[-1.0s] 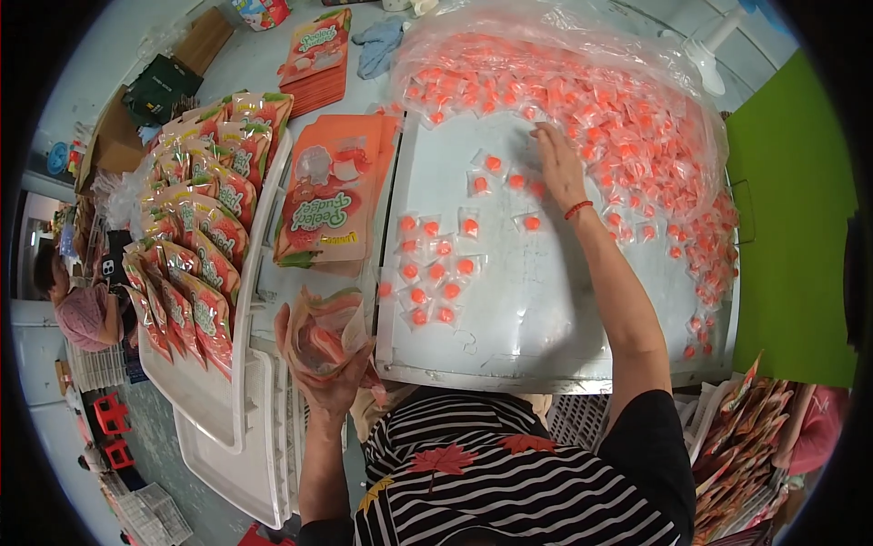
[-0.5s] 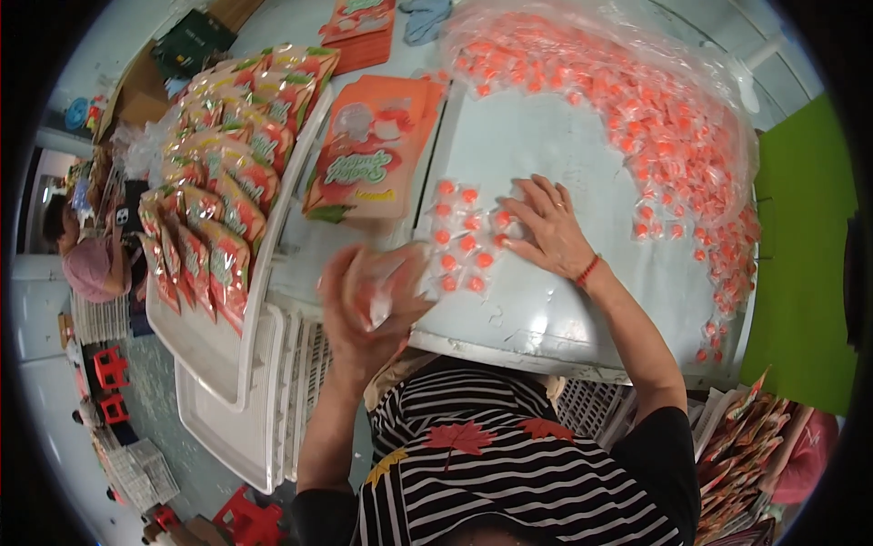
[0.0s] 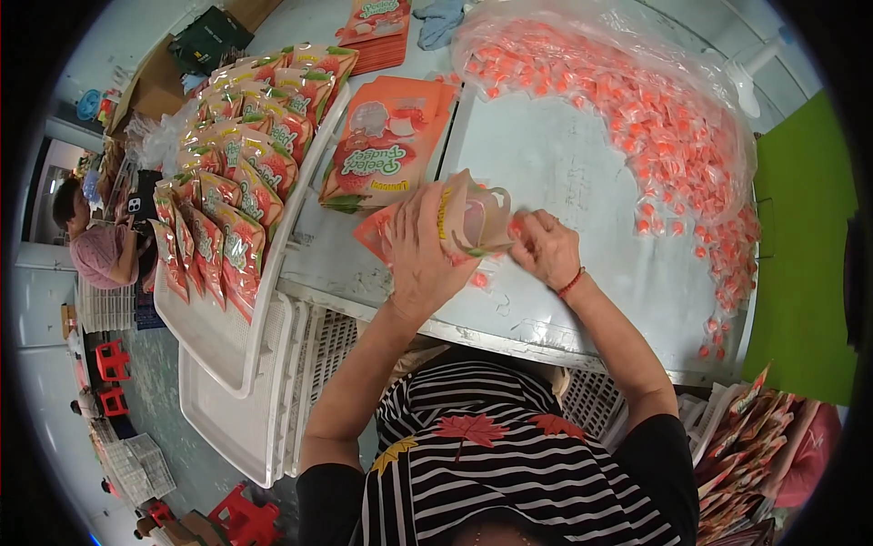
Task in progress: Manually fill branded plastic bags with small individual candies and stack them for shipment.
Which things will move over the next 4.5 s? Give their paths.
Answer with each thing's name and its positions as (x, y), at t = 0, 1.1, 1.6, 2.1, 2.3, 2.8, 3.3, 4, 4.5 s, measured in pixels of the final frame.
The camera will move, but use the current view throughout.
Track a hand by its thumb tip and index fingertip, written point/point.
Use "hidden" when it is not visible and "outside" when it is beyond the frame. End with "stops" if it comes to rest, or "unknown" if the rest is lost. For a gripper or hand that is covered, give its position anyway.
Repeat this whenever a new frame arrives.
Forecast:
peach-print candy pouch: (443, 225) (453, 214) (382, 200) (375, 238) (402, 227) (430, 216) (414, 222) (333, 246) (419, 218)
first handful of wrapped orange candies: (522, 235) (494, 182) hidden hidden hidden hidden hidden hidden hidden
second handful of wrapped orange candies: (477, 277) (477, 277) (477, 277) (468, 255) (497, 224) (478, 191) hidden hidden hidden
third handful of wrapped orange candies: (461, 185) (461, 185) (461, 185) (461, 185) (461, 185) hidden hidden (426, 229) (511, 178)
left hand: (481, 244)/(439, 184) (494, 243)/(452, 169) (432, 215)/(334, 158) (418, 245)/(330, 196) (443, 246)/(386, 187) (469, 234)/(419, 179) (463, 231)/(405, 173) (376, 255)/(284, 220) (460, 240)/(379, 179)
right hand: (515, 236)/(518, 220) (502, 132)/(491, 163) (472, 231)/(485, 193) (456, 251)/(461, 235) (489, 207)/(495, 213) (509, 138)/(482, 160) (450, 210)/(441, 186) (414, 230)/(425, 200) (514, 149)/(508, 154)

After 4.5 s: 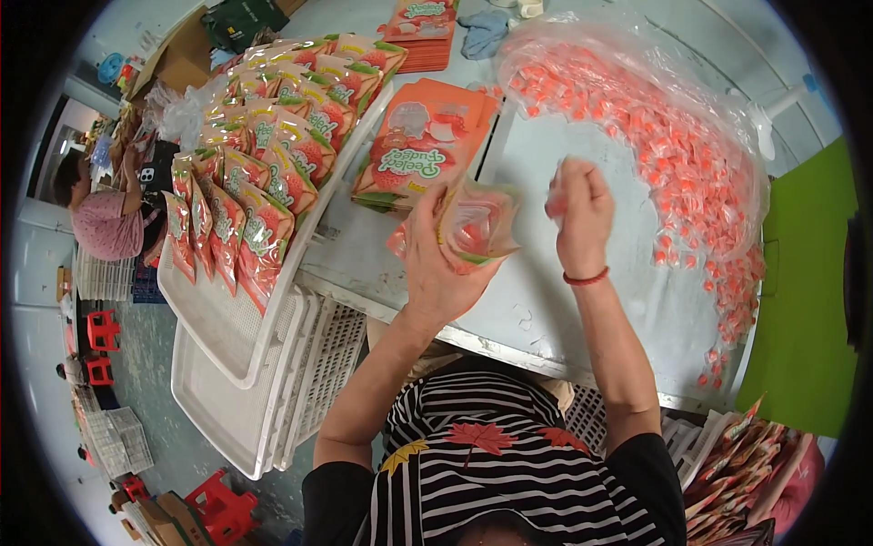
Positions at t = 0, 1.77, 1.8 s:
peach-print candy pouch: (464, 227) (484, 265) (484, 263)
left hand: (498, 253)/(431, 182) (475, 220)/(484, 217) (473, 220)/(481, 216)
right hand: (559, 171)/(552, 175) (529, 280)/(537, 259) (534, 273)/(543, 251)

